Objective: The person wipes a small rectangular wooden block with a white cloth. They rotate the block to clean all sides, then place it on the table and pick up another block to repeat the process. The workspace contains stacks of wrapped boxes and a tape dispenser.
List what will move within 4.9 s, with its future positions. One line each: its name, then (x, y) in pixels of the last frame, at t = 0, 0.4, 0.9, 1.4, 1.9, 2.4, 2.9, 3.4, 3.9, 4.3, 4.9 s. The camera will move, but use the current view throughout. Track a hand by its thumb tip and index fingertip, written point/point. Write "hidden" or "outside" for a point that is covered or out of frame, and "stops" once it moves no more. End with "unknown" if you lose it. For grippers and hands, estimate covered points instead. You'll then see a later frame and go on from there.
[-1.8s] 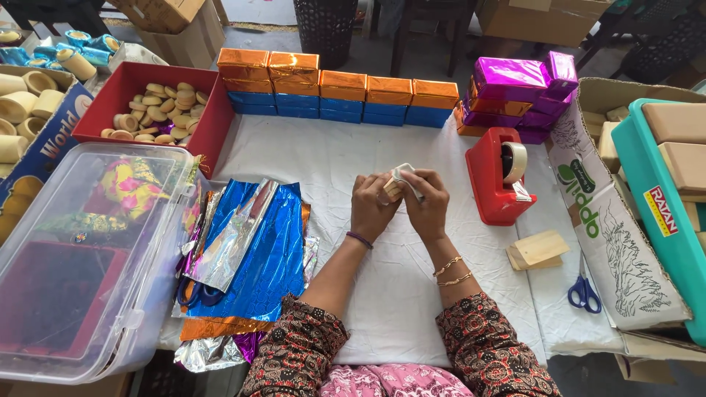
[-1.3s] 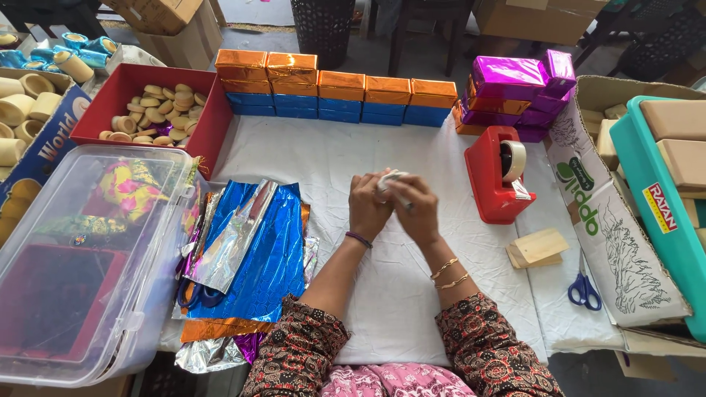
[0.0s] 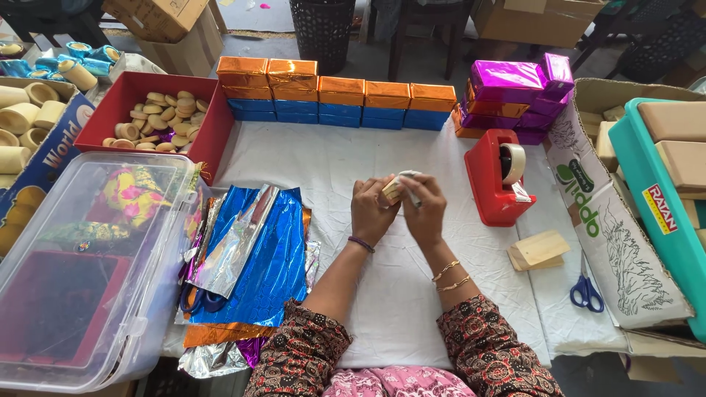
white cloth: (408, 181) (425, 177) (392, 189) (382, 194) (390, 193) (388, 195) (388, 196) (389, 193) stops
left hand: (399, 197)/(393, 175) (406, 192)/(391, 175) (391, 204)/(386, 189) stops
right hand: (402, 187)/(404, 177) (419, 177)/(421, 170) (392, 191)/(395, 182) (382, 196)/(383, 191) (389, 193)/(390, 187) (385, 198)/(385, 191) stops

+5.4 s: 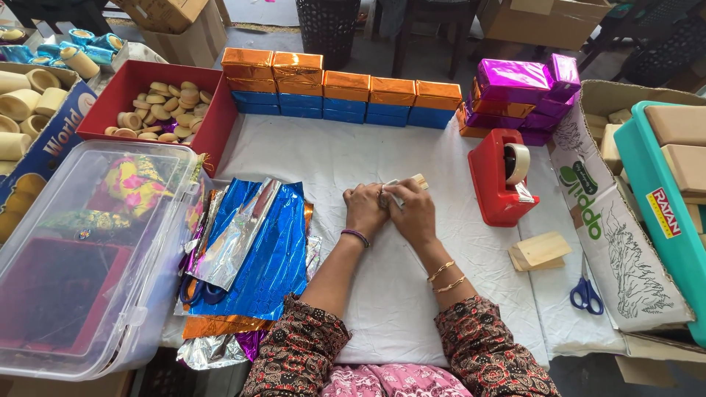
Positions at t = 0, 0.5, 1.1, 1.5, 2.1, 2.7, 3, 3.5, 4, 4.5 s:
rectangular wooden block: (406, 186) (400, 185) (395, 194) (394, 191) (391, 193) (390, 192) (381, 185) (382, 199) stops
white cloth: (392, 191) (402, 188) (411, 179) (409, 180) (403, 184) (403, 184) (422, 176) (397, 183) (399, 181) (405, 180)
left hand: (389, 196)/(387, 194) (399, 200)/(390, 184) (405, 196)/(400, 176) (400, 198)/(398, 174) (401, 197)/(398, 176) (400, 196)/(399, 174) (386, 176)/(373, 164) (371, 171)/(386, 170) (371, 170)/(388, 171) (376, 172)/(390, 175)
right hand: (386, 195)/(386, 188) (393, 193)/(394, 185) (404, 186)/(406, 178) (403, 189)/(404, 179) (399, 191)/(399, 182) (394, 196)/(394, 187) (419, 177)/(418, 172) (396, 197)/(391, 189) (397, 194)/(393, 186) (403, 190)/(400, 181)

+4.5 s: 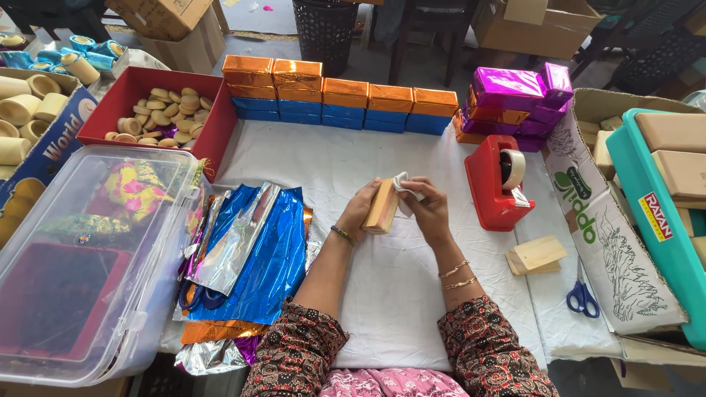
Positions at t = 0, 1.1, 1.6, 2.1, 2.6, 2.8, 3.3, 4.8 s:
rectangular wooden block: (381, 206) (379, 209) (384, 211) (384, 206) (356, 189) (366, 186) (391, 203) (370, 190)
white cloth: (403, 185) (397, 187) (401, 184) (397, 186) (378, 200) (390, 193) (416, 185) (374, 190)
left hand: (374, 178)/(388, 181) (373, 180)/(386, 185) (376, 183)/(389, 188) (372, 181)/(386, 182) (335, 179)/(345, 177) (349, 173)/(359, 177) (390, 190)/(399, 188) (358, 173)/(378, 174)
right hand: (401, 195)/(398, 186) (397, 196)/(395, 188) (401, 195)/(399, 187) (397, 198)/(393, 189) (362, 217)/(373, 187) (370, 211)/(384, 181) (415, 183)/(411, 174) (375, 209)/(369, 187)

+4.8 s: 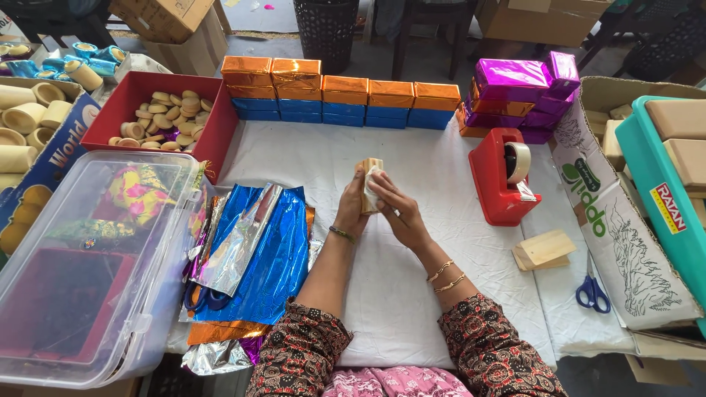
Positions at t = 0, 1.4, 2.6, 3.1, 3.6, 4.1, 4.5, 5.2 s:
rectangular wooden block: (371, 185) (383, 190) (383, 193) (364, 185) (395, 207) (387, 213) (353, 182) (365, 183)
white cloth: (374, 185) (396, 180) (395, 185) (382, 214) (405, 180) (387, 188) (359, 197) (369, 201)
left hand: (358, 168)/(379, 168) (385, 177)/(379, 169) (386, 179)/(390, 175) (347, 170)/(359, 165) (389, 180)/(400, 171) (379, 182)/(397, 185) (339, 172)/(354, 163) (342, 175)/(357, 159)
right hand: (376, 205)/(369, 183) (409, 180)/(405, 157) (409, 181)/(403, 161) (388, 187)/(372, 187) (407, 181)/(407, 155) (385, 193)/(380, 172) (364, 213)/(355, 184) (366, 209)/(365, 178)

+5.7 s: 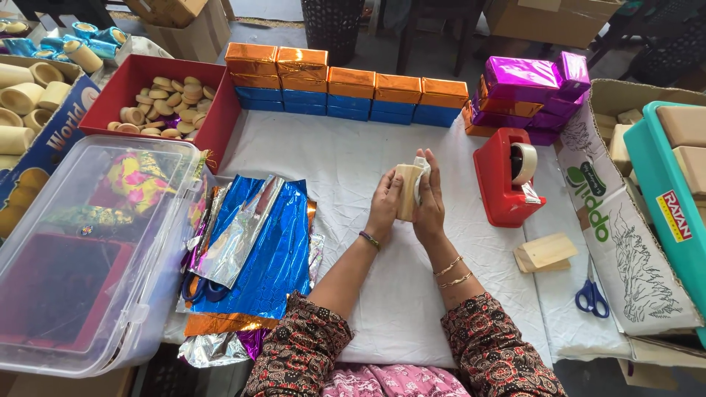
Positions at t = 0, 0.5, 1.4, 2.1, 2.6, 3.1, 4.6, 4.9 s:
rectangular wooden block: (406, 192) (390, 187) (392, 193) (368, 179) (382, 191) (391, 200) (360, 186) (364, 186)
white cloth: (420, 175) (396, 193) (408, 179) (375, 189) (389, 189) (402, 178) (372, 192) (374, 205)
left hand: (396, 177)/(403, 167) (380, 169)/(390, 156) (392, 173)/(392, 164) (370, 172)/(364, 163) (379, 175)/(382, 164) (389, 178)/(393, 174) (347, 169)/(354, 163) (347, 170)/(358, 166)
right hand: (429, 174)/(427, 152) (395, 191)/(403, 160) (411, 181)/(420, 156) (380, 201)/(381, 169) (398, 190)/(397, 163) (403, 183)/(408, 156) (371, 202)/(363, 178) (376, 205)/(368, 177)

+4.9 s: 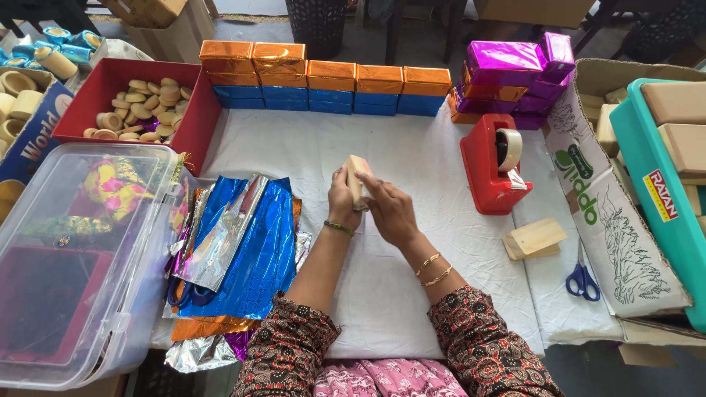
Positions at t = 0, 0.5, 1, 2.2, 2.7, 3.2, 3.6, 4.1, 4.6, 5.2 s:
rectangular wooden block: (357, 181) (366, 183) (393, 199) (405, 205) (402, 200) (364, 180) (350, 175) (368, 182) (385, 195) (378, 187)
white cloth: (366, 200) (387, 182) (401, 168) (420, 168) (419, 164) (378, 164) (364, 182) (378, 174) (394, 162) (388, 166)
left hand: (340, 166)/(351, 161) (355, 162)/(352, 166) (385, 173)/(386, 166) (406, 182)/(406, 181) (397, 176)/(397, 174) (370, 161)/(361, 156) (338, 155)/(348, 153) (356, 161)/(362, 160) (384, 172)/(385, 170) (386, 170)/(377, 165)
right hand: (368, 200)/(359, 172) (382, 182)/(383, 160) (416, 169)/(409, 149) (424, 165)/(433, 146) (412, 169)/(431, 142) (380, 183)/(379, 155) (373, 188)/(373, 161) (385, 179)/(383, 155) (406, 170)/(402, 149) (396, 173)/(397, 151)

